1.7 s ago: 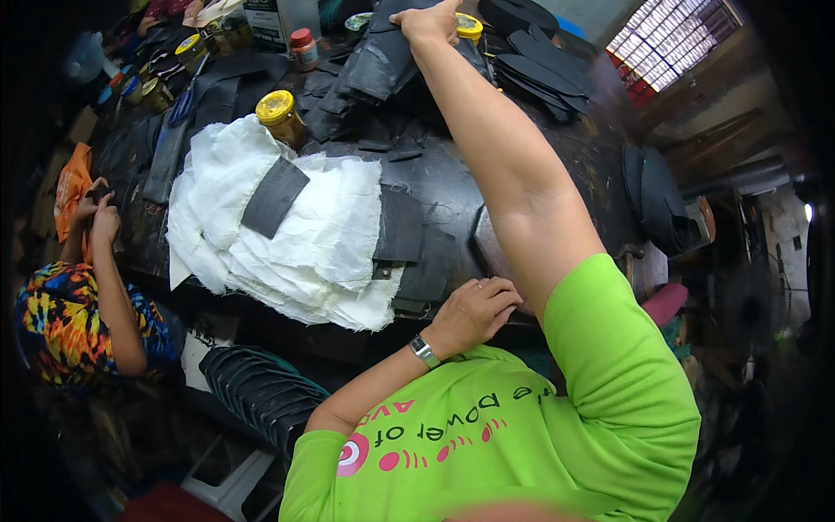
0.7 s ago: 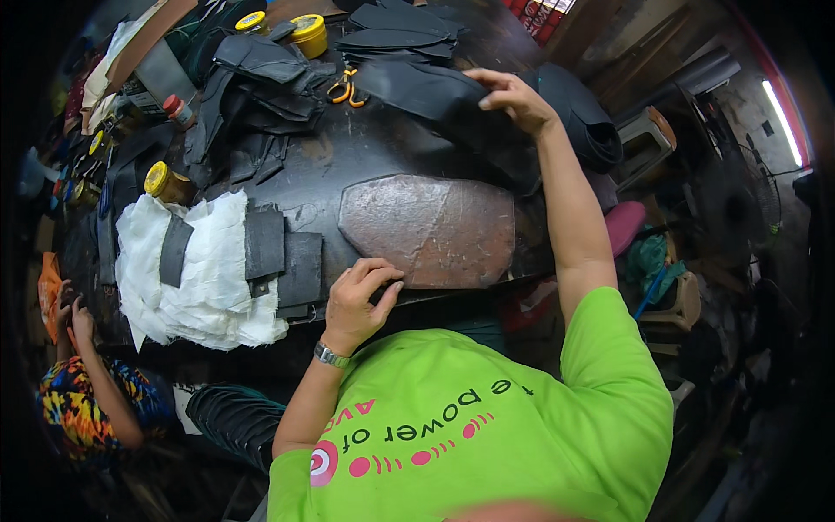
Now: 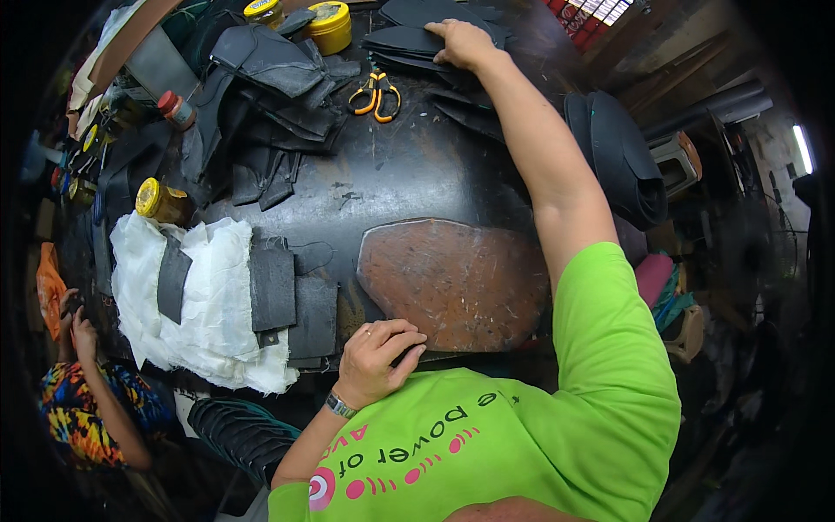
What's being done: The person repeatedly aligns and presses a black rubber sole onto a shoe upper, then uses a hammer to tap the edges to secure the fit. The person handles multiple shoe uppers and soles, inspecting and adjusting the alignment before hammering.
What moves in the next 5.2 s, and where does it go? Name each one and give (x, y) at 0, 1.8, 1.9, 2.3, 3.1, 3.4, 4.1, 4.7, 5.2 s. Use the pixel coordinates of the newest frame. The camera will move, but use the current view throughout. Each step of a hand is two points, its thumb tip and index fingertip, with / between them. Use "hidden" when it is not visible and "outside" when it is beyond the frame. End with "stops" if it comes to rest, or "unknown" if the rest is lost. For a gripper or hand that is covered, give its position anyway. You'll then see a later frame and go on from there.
stitched black shoe upper strip: hidden (497, 120) (500, 121) (503, 176) (345, 239) (407, 259) stops
black notched shoe vamp piece: hidden hidden hidden hidden hidden (533, 149) (498, 363) (489, 354) (494, 344)
bunch of flat black vamp pieces: (411, 46) (383, 165) (383, 165) (383, 165) (383, 165) (383, 165) (383, 165) hidden hidden
left hand: (418, 348)/(419, 337) (412, 334)/(413, 326) (409, 332)/(412, 325) (451, 317)/(430, 265) (394, 312)/(368, 272) (422, 279)/(372, 225) (444, 359)/(451, 324) (461, 365)/(445, 323) (449, 336)/(437, 321)
right hand: (436, 56)/(425, 27) (514, 139)/(534, 104) (517, 141)/(539, 98) (553, 154)/(557, 101) (429, 113)/(423, 108) (639, 69)/(639, 51) (497, 322)/(488, 304) (487, 319)/(488, 303) (478, 309)/(470, 284)

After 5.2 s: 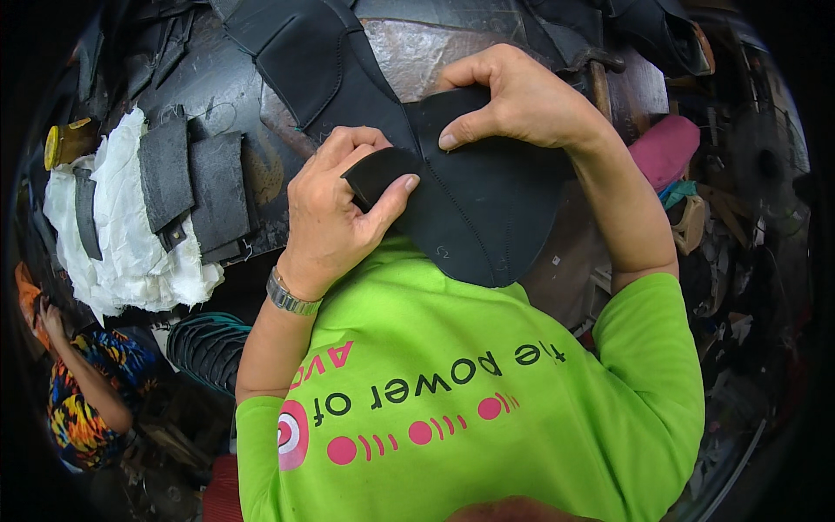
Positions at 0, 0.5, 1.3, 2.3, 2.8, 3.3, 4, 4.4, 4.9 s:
black notched shoe vamp piece: (476, 193) (476, 187) (475, 186) (475, 190) (477, 190) (474, 190) (463, 180) (451, 165) (444, 166)
left hand: (408, 183)/(389, 162) (406, 176)/(385, 154) (402, 167)/(390, 151) (404, 163)/(392, 142) (403, 162)/(391, 139) (404, 162)/(388, 137) (402, 176)/(370, 171) (378, 186)/(344, 184) (358, 163)/(337, 166)
right hand: (450, 141)/(435, 109) (451, 141)/(439, 109) (449, 122)/(456, 97) (436, 105)/(435, 94) (451, 114)/(446, 99) (430, 106)/(442, 79) (440, 178)/(426, 151) (441, 187)/(419, 158) (443, 191)/(405, 155)

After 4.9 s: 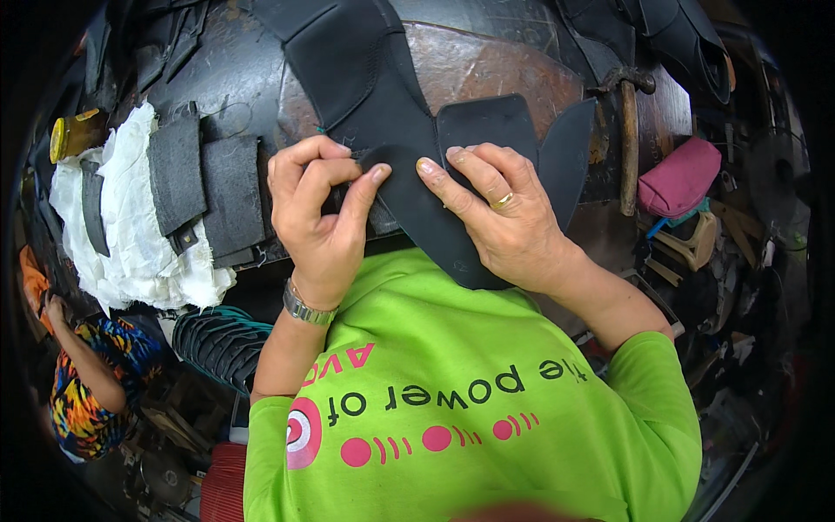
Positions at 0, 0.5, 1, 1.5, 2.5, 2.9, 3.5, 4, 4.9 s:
stitched black shoe upper strip: (342, 63) (345, 59) (379, 59) (377, 71) (354, 91) (367, 79) (387, 60) (382, 46) (395, 39)
black notched shoe vamp piece: (470, 183) (470, 208) (468, 240) (462, 252) (477, 255) (479, 249) (471, 226) (474, 216) (482, 207)
wooden-handled hammer: (629, 130) (629, 130) (629, 130) (629, 130) (629, 130) (629, 130) (629, 130) (629, 130) (630, 106)
left hand: (380, 173)/(359, 176) (379, 165)/(353, 163) (388, 188)/(362, 193) (363, 196)/(345, 213) (423, 175)/(426, 176) (429, 168)/(436, 174) (424, 146)/(421, 127) (413, 127)/(382, 115) (414, 121)/(391, 92)
right hand: (465, 206)/(430, 168) (445, 151)/(447, 72) (421, 198)/(428, 178) (421, 206)/(437, 189) (505, 199)/(509, 185) (495, 172)/(501, 159) (458, 141)/(474, 124) (467, 130)/(463, 113) (601, 95)/(648, 67)

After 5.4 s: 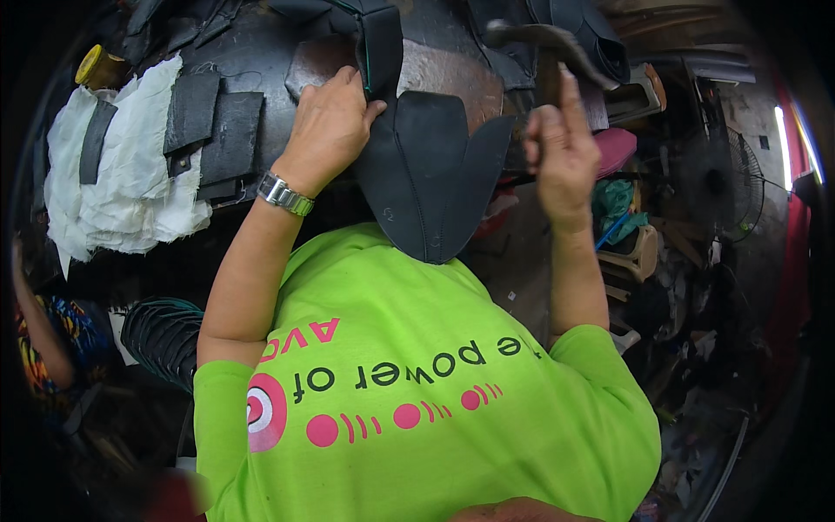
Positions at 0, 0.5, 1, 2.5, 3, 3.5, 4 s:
stitched black shoe upper strip: (376, 42) (371, 44) (361, 52) (344, 52) (322, 58) (334, 5) (329, 48)
black notched shoe vamp piece: (431, 176) (423, 187) (420, 187) (431, 173) (499, 186) (481, 198) (351, 192)
wooden-handled hammer: (549, 76) (437, 117) (430, 148) (538, 90) (540, 96) (543, 107) (548, 127)
left hand: (377, 102)/(368, 84) (376, 101)/(364, 85) (370, 97)/(332, 53) (375, 66)/(342, 9) (485, 156)/(442, 129) (430, 145)/(385, 121) (349, 60)/(343, 67)
right hand: (542, 113)/(556, 69) (444, 151)/(441, 109) (448, 184)/(437, 141) (530, 120)/(541, 95) (527, 36)/(497, 30) (447, 23)/outside (434, 85)/(499, 6)

